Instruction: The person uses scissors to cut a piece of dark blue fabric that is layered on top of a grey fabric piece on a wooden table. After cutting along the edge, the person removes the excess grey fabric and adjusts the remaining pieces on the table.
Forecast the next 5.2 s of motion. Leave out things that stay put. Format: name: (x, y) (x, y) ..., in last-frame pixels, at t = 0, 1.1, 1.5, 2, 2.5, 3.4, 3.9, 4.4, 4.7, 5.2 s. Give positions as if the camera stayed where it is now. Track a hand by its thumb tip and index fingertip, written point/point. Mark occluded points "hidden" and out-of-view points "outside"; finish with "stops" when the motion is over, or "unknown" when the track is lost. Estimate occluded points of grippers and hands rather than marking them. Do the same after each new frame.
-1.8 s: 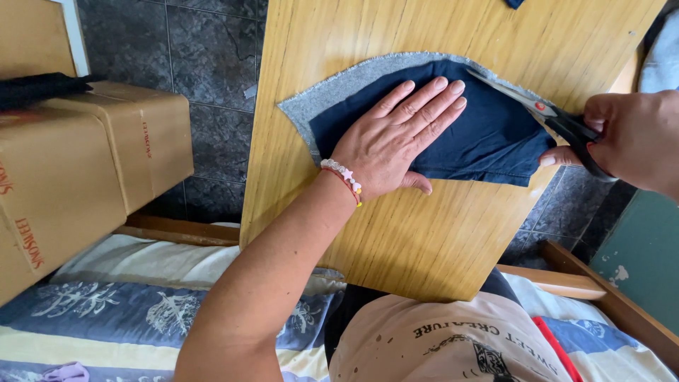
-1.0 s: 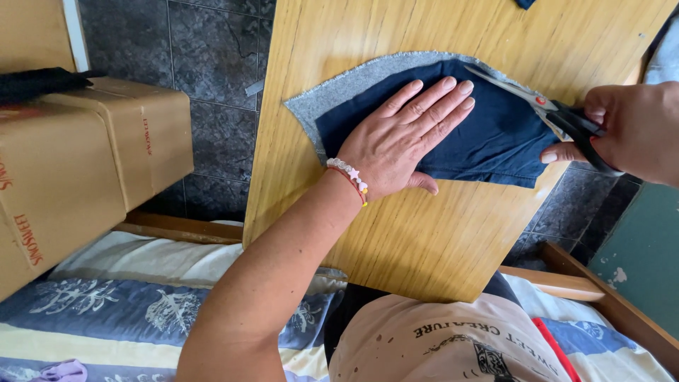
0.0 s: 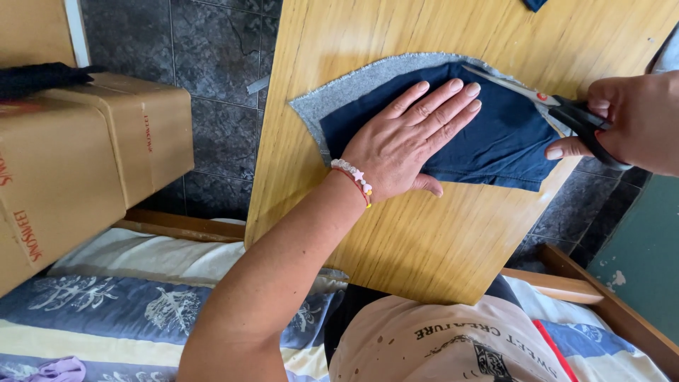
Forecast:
black-handled scissors: (554, 103) (552, 91) (548, 88) (545, 84) (543, 78) (537, 73) (605, 153) (655, 213) (623, 241) (556, 235)
dark blue fabric piece: (459, 134) (458, 133) (458, 132) (457, 132) (458, 132) (456, 133) (460, 131) (453, 122) (446, 140) (414, 205)
grey fabric piece: (354, 84) (352, 84) (351, 84) (350, 84) (351, 85) (351, 86) (354, 83) (370, 76) (375, 80) (391, 125)
left hand: (439, 192)/(477, 105) (441, 192)/(478, 104) (441, 192)/(478, 104) (440, 191)/(477, 104) (441, 192)/(478, 104) (440, 191)/(479, 102) (443, 191)/(482, 103) (495, 238)/(563, 148) (458, 257)/(537, 196) (401, 323)/(473, 286)
right hand: (551, 155)/(608, 132) (555, 143)/(620, 116) (558, 145)/(604, 116) (551, 140)/(602, 108) (555, 133)/(589, 103) (555, 127)/(609, 83) unknown

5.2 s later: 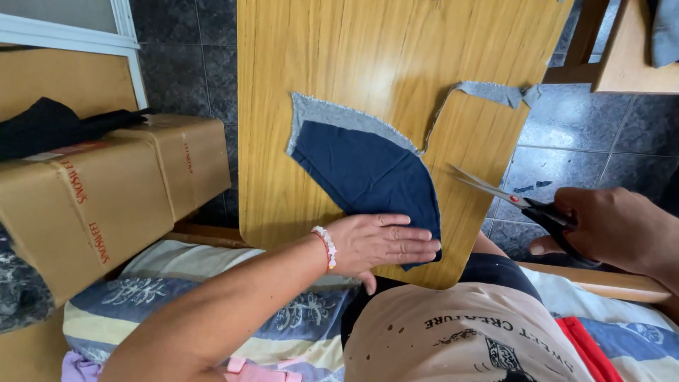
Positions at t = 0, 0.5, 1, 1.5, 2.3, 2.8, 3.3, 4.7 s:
black-handled scissors: (525, 205) (504, 201) (499, 204) (491, 203) (472, 189) (469, 189) (471, 188) (465, 183)
left hand: (374, 297)/(433, 256) (404, 212)/(404, 156) (397, 150)/(391, 153) (404, 185)/(401, 170) (398, 203)/(406, 172) (398, 206)/(404, 173) stops
right hand: (533, 248)/(575, 230) (510, 240)/(554, 220) (504, 247)/(549, 233) (497, 245)/(540, 231) (468, 225)/(494, 208) (461, 223)/(516, 213) (471, 225)/(515, 215) (463, 223)/(508, 210)

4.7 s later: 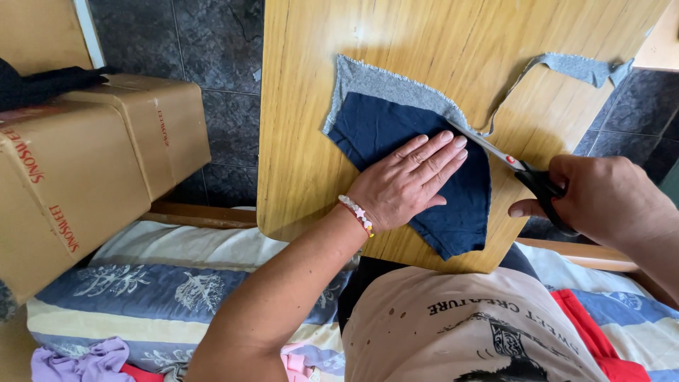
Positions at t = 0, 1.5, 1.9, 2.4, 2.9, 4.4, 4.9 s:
black-handled scissors: (519, 167) (517, 154) (514, 152) (509, 148) (505, 146) (496, 137) (491, 134)
right hand: (515, 211)/(567, 198) (515, 199)/(575, 182) (511, 197)/(570, 179) (509, 195)/(572, 173) (504, 194)/(562, 172) (501, 185)/(556, 155) (496, 179)/(547, 149)

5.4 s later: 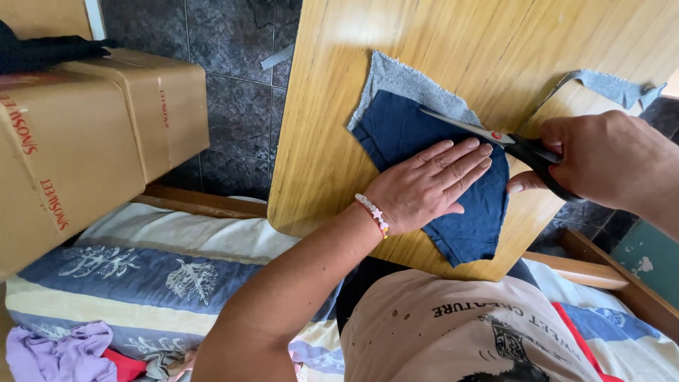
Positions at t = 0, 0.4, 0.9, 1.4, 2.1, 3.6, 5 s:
black-handled scissors: (507, 141) (499, 139) (496, 137) (488, 137) (480, 132) (459, 123) (444, 114)
left hand: (466, 207)/(490, 161) (467, 206)/(492, 161) (467, 206)/(492, 161) (466, 206)/(491, 161) (470, 208)/(488, 171) (468, 207)/(481, 172) (466, 207)/(483, 168)
right hand: (511, 186)/(564, 163) (502, 187)/(550, 156) (499, 185)/(553, 156) (502, 172)/(538, 156) (530, 155)/(528, 145) (490, 149)/(503, 140) (495, 136)/(493, 133)

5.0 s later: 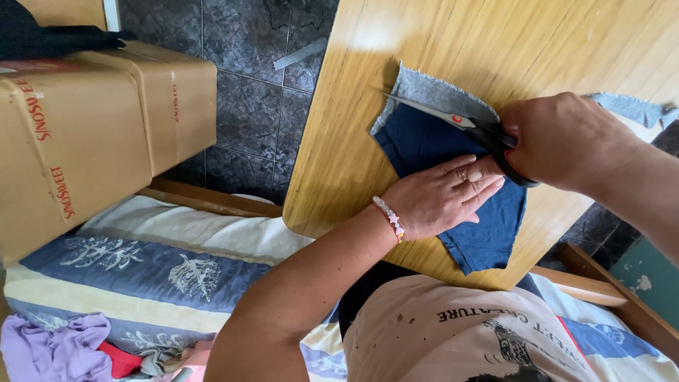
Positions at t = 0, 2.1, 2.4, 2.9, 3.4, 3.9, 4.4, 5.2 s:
black-handled scissors: (467, 124) (640, 152) (672, 165) outside outside (571, 277) (449, 279) (439, 256)
dark blue fabric piece: (458, 179) (458, 173) (450, 165) (455, 166) (470, 154) (507, 121) (495, 122) (495, 122)
grey fabric piece: (439, 97) (442, 94) (422, 98) (576, 83) stops
left hand: (481, 216)/(501, 179) (482, 211)/(507, 181) (481, 192)/(499, 154) (495, 192)/(501, 153) (515, 176)/(494, 138) (497, 206)/(469, 146) (338, 210)/(335, 201) (386, 219)/(392, 228)
right hand: (517, 148)/(515, 145) (663, 188)/(643, 192) (638, 215)/outside outside outside (559, 316)/(611, 325) (441, 315)/(467, 316) (440, 292)/(459, 292)

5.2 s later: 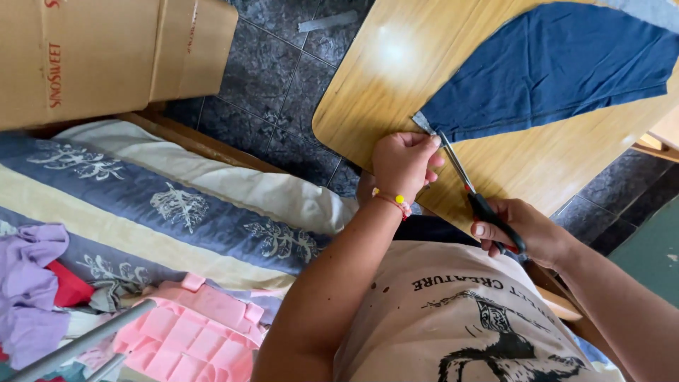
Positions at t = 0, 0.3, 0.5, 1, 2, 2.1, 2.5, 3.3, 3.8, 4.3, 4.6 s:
black-handled scissors: (472, 195) (469, 189) (467, 186) (466, 184) (466, 175) (466, 174) (464, 169) (462, 163) (460, 159) (457, 154) (453, 148)
right hand: (470, 229)/(485, 233) (466, 222)/(485, 226) (464, 220)/(483, 224) (464, 220)/(486, 225) (466, 211)/(485, 214) (466, 210)/(489, 214) (468, 207)/(483, 208) (463, 198)/(483, 204) (461, 193)/(482, 201) (458, 189)/(482, 198) (455, 183)/(473, 192)

